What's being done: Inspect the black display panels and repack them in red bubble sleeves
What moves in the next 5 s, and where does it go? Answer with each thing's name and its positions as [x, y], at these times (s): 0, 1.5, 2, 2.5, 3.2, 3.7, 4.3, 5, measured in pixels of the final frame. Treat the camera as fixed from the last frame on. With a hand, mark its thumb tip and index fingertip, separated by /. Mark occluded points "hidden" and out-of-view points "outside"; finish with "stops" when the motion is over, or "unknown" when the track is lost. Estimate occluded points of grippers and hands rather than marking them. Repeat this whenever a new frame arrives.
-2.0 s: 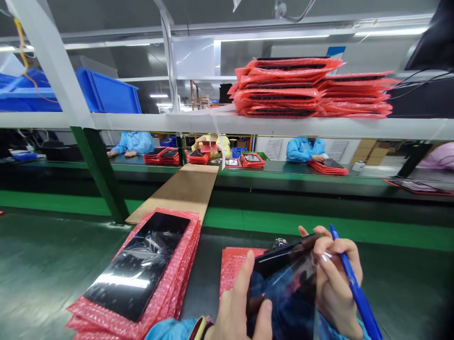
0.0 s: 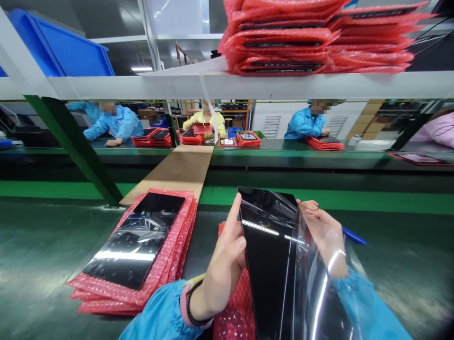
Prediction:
blue pen: [350, 235] [379, 250] [370, 247] [299, 223] [304, 229] [292, 267] [306, 272] [312, 296]
black display panel: [273, 264] [304, 271] [298, 273] [255, 286] [254, 285] [251, 282] [163, 237] [137, 237]
red bubble sleeve: [234, 302] [234, 302] [234, 302] [234, 302] [234, 302] [257, 289] [163, 245] [142, 243]
right hand: [307, 205]/[320, 209] [334, 221]/[365, 214] [332, 210]/[355, 204] [286, 209]/[285, 208] [288, 214]/[287, 212] [269, 252]/[267, 243] [283, 253]/[281, 242] [284, 270]/[277, 276]

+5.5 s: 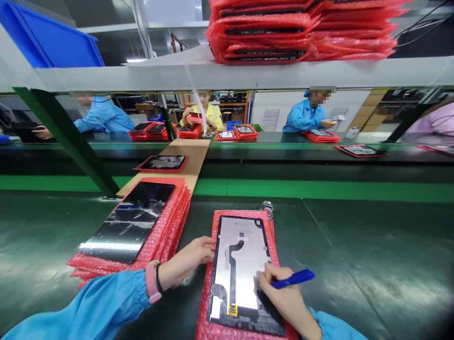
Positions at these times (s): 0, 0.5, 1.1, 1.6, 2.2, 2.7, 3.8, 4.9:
blue pen: [291, 280] [293, 272] [336, 262] [335, 240] [302, 204] [298, 222] [316, 240] [298, 251]
black display panel: [244, 273] [245, 271] [244, 239] [242, 200] [247, 180] [242, 194] [238, 194] [221, 192]
left hand: [217, 258]/[219, 246] [228, 250]/[226, 244] [231, 222]/[227, 205] [218, 189]/[215, 177] [222, 201]/[235, 191] [249, 244]/[267, 243] [181, 174]/[184, 176] [167, 173]/[169, 172]
right hand: [257, 273]/[273, 289] [260, 261]/[272, 278] [305, 228]/[292, 221] [282, 212]/[274, 209] [293, 187]/[271, 176] [276, 206]/[268, 190] [293, 215]/[277, 195] [257, 236]/[257, 197]

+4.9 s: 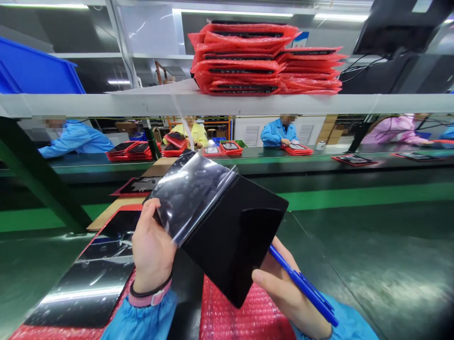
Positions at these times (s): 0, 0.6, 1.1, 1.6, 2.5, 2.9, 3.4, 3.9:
blue pen: [302, 285] [329, 289] [309, 279] [295, 300] [337, 289] [347, 277] [311, 248] [308, 246]
black display panel: [216, 227] [205, 251] [218, 261] [221, 263] [233, 275] [244, 276] [255, 266] [253, 265]
left hand: [154, 203]/[156, 203] [150, 204]/[149, 205] [161, 208]/[174, 211] [165, 219]/[180, 221] [194, 254]/[208, 263] [207, 263]/[172, 232] unknown
right hand: [259, 272]/[252, 224] [272, 260]/[257, 254] [262, 254]/[245, 248] [239, 295]/[233, 245] [282, 269]/[298, 293] [296, 258]/[328, 269] [282, 228]/[299, 222] [277, 224]/[291, 217]

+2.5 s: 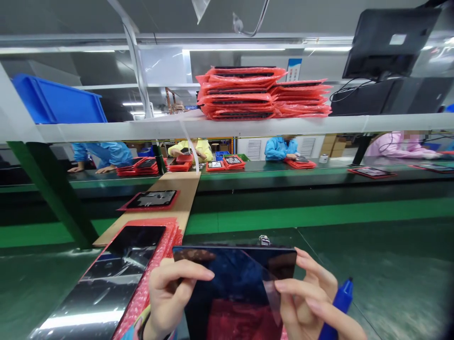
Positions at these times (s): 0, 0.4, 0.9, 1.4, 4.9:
blue pen: [338, 310] [343, 296] [311, 266] [308, 264] [298, 258]
black display panel: [234, 293] [244, 293] [255, 285] [252, 284] [242, 336]
left hand: [197, 270]/[210, 279] [209, 280]/[178, 247] unknown
right hand: [285, 289]/[298, 313] [296, 276]/[324, 286] [282, 246]/[298, 239] [278, 241]/[291, 233] [277, 242]/[280, 237]

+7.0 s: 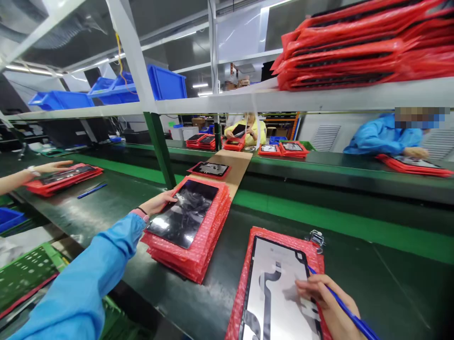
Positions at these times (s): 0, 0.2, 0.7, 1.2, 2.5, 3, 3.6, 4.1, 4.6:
blue pen: [342, 304] [354, 321] outside outside [411, 309] [381, 244] [361, 256] [366, 280] [417, 304]
black display panel: [280, 295] [280, 295] [280, 295] [280, 295] [293, 236] [273, 197] [290, 209] [295, 214] [314, 214]
left hand: [182, 199]/[186, 190] [182, 193]/[183, 185] [253, 275]/[257, 263] [255, 270]/[256, 259] [267, 212]/[261, 198] [260, 200]/[263, 196] [296, 261]/[314, 254] [258, 214]/[268, 217] [250, 189]/[248, 194]
right hand: [318, 280]/[309, 281] [337, 287]/[308, 276] [304, 314]/outside [301, 326]/outside [336, 255]/[331, 254] [344, 213]/[341, 197] [330, 236]/[322, 219] [337, 258]/[319, 222] [382, 276]/[329, 246]

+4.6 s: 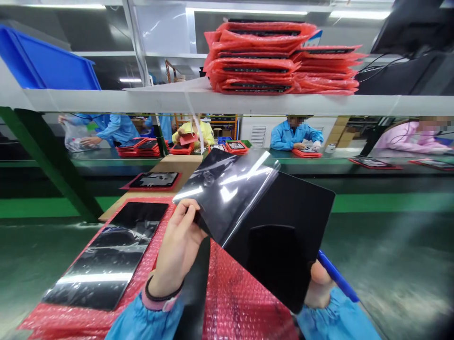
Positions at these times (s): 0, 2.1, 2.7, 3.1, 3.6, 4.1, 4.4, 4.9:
blue pen: [337, 276] [338, 301] [306, 303] [281, 275] [280, 285] [349, 306] [368, 299] [341, 259]
black display panel: [259, 225] [205, 243] [219, 260] [218, 257] [213, 261] [232, 272] [246, 272] [265, 269]
right hand: [314, 261]/[275, 241] [271, 255]/[253, 292] [245, 275]/[236, 263] [240, 285]/[270, 217] [240, 300]/[273, 261] [276, 285]/[277, 304] [296, 276]/[310, 315] [303, 230]/[325, 232]

